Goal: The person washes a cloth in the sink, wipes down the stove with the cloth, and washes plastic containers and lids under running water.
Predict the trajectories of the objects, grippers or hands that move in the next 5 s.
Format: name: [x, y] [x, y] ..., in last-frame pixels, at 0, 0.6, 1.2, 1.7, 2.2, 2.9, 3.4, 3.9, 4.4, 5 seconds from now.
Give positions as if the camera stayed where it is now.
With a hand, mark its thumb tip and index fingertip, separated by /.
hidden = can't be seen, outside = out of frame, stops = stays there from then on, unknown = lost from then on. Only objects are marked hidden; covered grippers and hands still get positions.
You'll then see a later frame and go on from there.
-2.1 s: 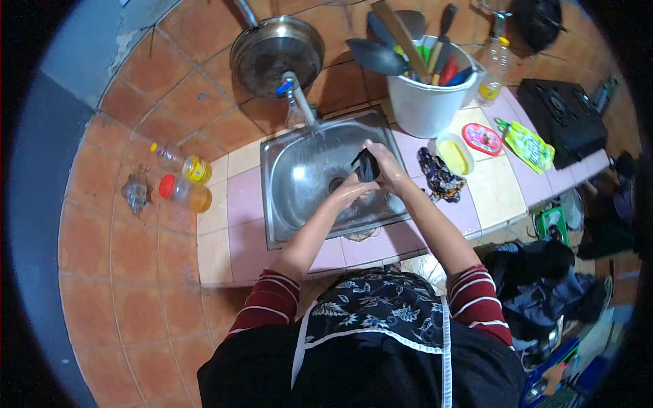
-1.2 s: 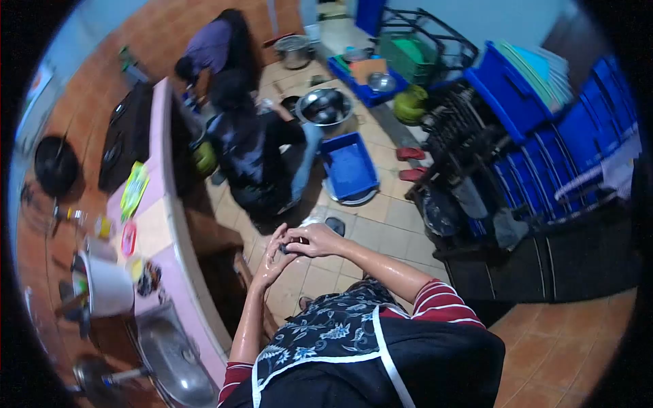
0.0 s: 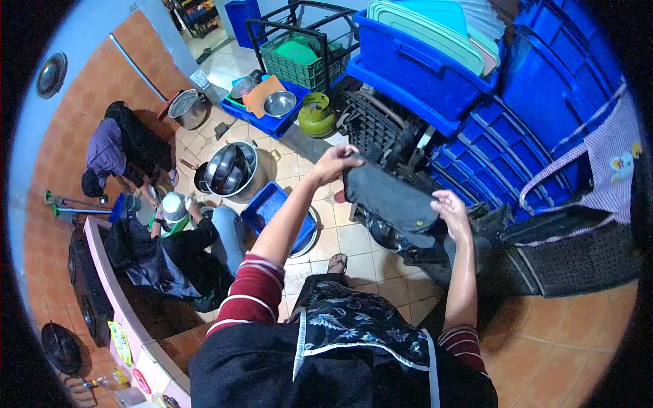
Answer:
dark grey cloth: [393, 201] [377, 175] hidden hidden hidden hidden hidden hidden hidden hidden
black, white and orange patterned cloth: [168, 403] [168, 403] [168, 403] outside outside outside outside outside outside outside
left hand: [361, 166]/[359, 157] [274, 316]/[268, 316] [187, 407]/outside outside outside outside unknown
right hand: [432, 205]/[435, 196] [375, 276]/[376, 270] [335, 319]/[338, 316] [188, 407]/[181, 405] outside outside outside outside outside outside

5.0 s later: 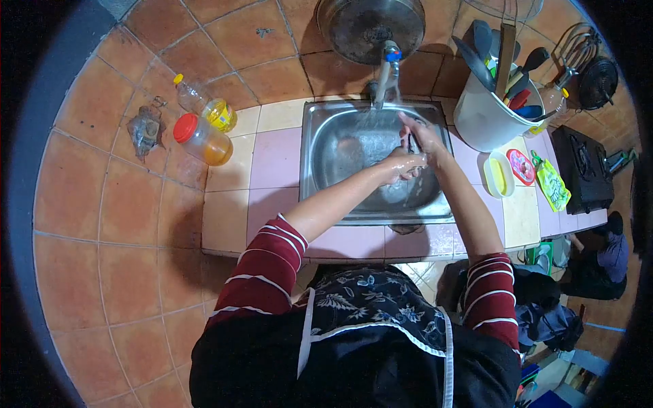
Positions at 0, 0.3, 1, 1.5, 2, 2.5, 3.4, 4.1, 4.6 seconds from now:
black, white and orange patterned cloth: [410, 151] [407, 147] [406, 176] [316, 203] [258, 236] [207, 203] [212, 172] [235, 128] [282, 107]
plastic jar with red lid: [203, 140] [203, 140] [203, 140] [203, 140] [203, 140] [207, 133] [204, 229] [213, 150] [215, 142]
left hand: [428, 164]/[423, 163] [418, 159]/[408, 150] [416, 187]/[406, 182] [313, 198]/[281, 187] [243, 228]/[237, 225] [184, 133]/[164, 126] [184, 223]/[159, 201] [195, 135]/[173, 128] [199, 119]/[186, 112]
right hand: [400, 118]/[405, 133] [398, 126]/[401, 141] [398, 165]/[410, 157] [318, 193]/[325, 180] [272, 226]/[249, 197] [212, 225]/[200, 219] [215, 189]/[208, 176] [232, 137]/[237, 123] [286, 114]/[291, 104]

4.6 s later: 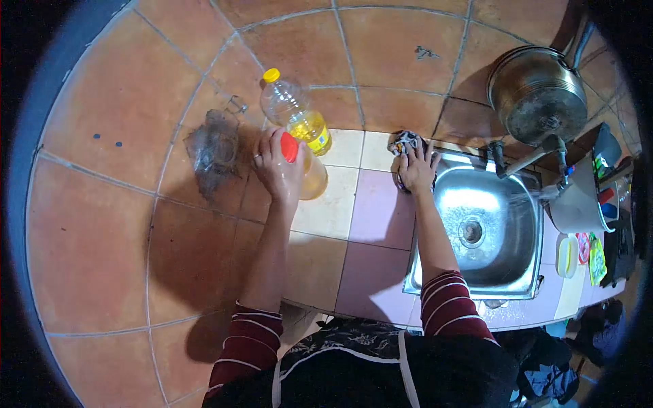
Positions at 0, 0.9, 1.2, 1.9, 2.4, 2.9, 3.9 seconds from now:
black, white and orange patterned cloth: [408, 151] [487, 216] [511, 212] [524, 223] [546, 239] [535, 237] [527, 217]
left hand: [302, 146]/[284, 132] [310, 152]/[290, 133] [471, 233]/[473, 214] [528, 217]/[522, 211] [540, 241]/[535, 232] [541, 227]/[536, 223] [515, 185]/[509, 173]
right hand: [404, 157]/[409, 144] [505, 215]/[502, 201] [534, 209]/[522, 197] [532, 227]/[537, 204] [561, 226]/[552, 223] [541, 202]/[538, 204] [551, 187]/[543, 188]

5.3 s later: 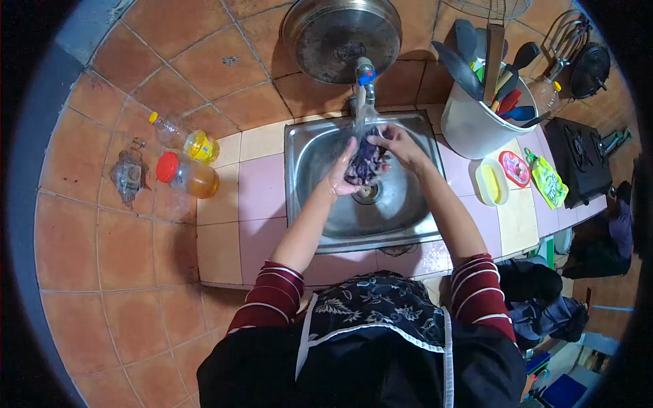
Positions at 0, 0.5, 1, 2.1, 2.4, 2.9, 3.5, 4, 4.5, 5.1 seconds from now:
black, white and orange patterned cloth: [366, 160] [365, 166] [363, 154] [373, 166] [375, 171] [374, 199] [391, 188] [426, 208] [473, 226] [527, 217]
green dish soap pouch: [549, 183] [549, 183] [549, 183] [549, 183] [549, 183] [549, 183] [549, 183] [549, 183] [541, 182] [589, 207]
left hand: [357, 139]/[380, 151] [350, 149]/[378, 157] [374, 169]/[370, 172] [374, 161]/[381, 165] [389, 172]/[386, 176] [383, 192]/[387, 187] [395, 206]/[389, 198] [408, 201]/[412, 200] [467, 202]/[466, 201] [526, 193]/[525, 190]
right hand: [369, 140]/[371, 135] [377, 142]/[361, 133] [350, 118]/[354, 136] [372, 120]/[378, 141] [356, 122]/[364, 142] [366, 168]/[371, 179] [389, 192]/[401, 182] [451, 208]/[450, 200] [561, 198]/[560, 201] [602, 200]/[599, 204]

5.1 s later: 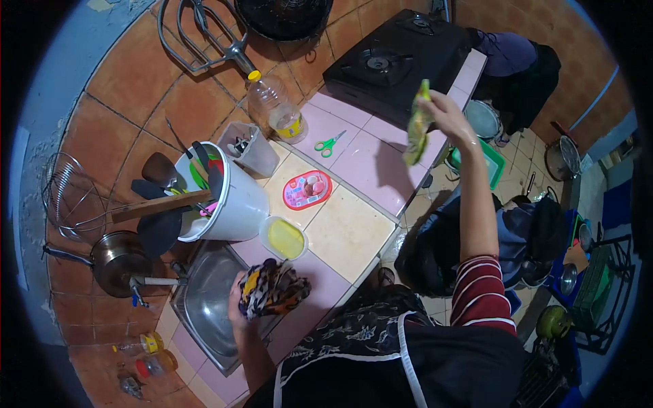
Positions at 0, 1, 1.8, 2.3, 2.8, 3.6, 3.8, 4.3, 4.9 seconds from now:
black, white and orange patterned cloth: [272, 289] [344, 191] [375, 174] [368, 164] [364, 174] [364, 151] [361, 144] [352, 160] [341, 188]
green dish soap pouch: [418, 124] [441, 171] hidden hidden hidden hidden hidden hidden hidden
green-handled scissors: [329, 144] [329, 144] [329, 144] [329, 148] [329, 144] [344, 144] [336, 148] [331, 176] [337, 192]
left hand: [231, 290]/[247, 271] [321, 178]/[322, 177] [343, 146]/[342, 146] [332, 149]/[319, 147] [340, 148]/[318, 144] [333, 147]/[339, 155] [326, 153]/[328, 159] [323, 178]/[328, 184] [334, 189]/[332, 197]
right hand: [418, 100]/[421, 109] [434, 167]/[432, 168] [384, 165]/[378, 166] [378, 159]/[384, 153] [372, 163]/[366, 162] [386, 130]/[372, 126] [384, 123]/[370, 119] [363, 124]/[355, 126] [335, 182]/[329, 179]

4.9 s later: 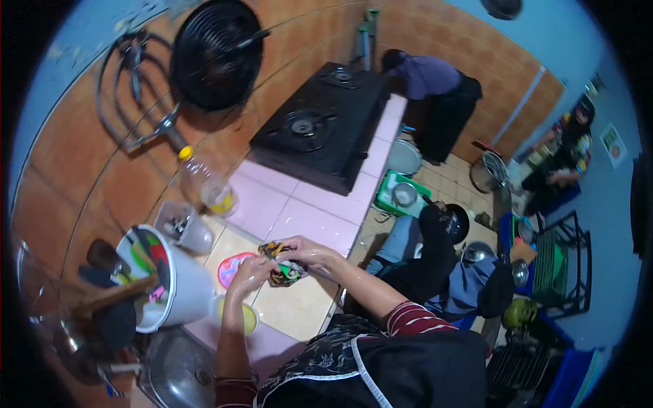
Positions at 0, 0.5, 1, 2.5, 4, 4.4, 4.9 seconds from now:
black, white and orange patterned cloth: [283, 264] [284, 253] [287, 240] [279, 201] [306, 90] [351, 94] [371, 83]
green-handled scissors: [280, 267] [275, 252] [245, 208] hidden [116, 95] hidden hidden
left hand: [276, 264]/[275, 272] [269, 249]/[273, 255] [233, 205]/[232, 209] [288, 224]/[274, 214] [268, 130]/[258, 127] [265, 136]/[256, 129] [264, 136]/[256, 128]
right hand: [277, 260]/[270, 256] [277, 231]/[272, 235] [294, 198]/[287, 203] [277, 169]/[272, 164] [295, 89]/[302, 79] [358, 97]/[359, 87] [374, 78]/[373, 73]

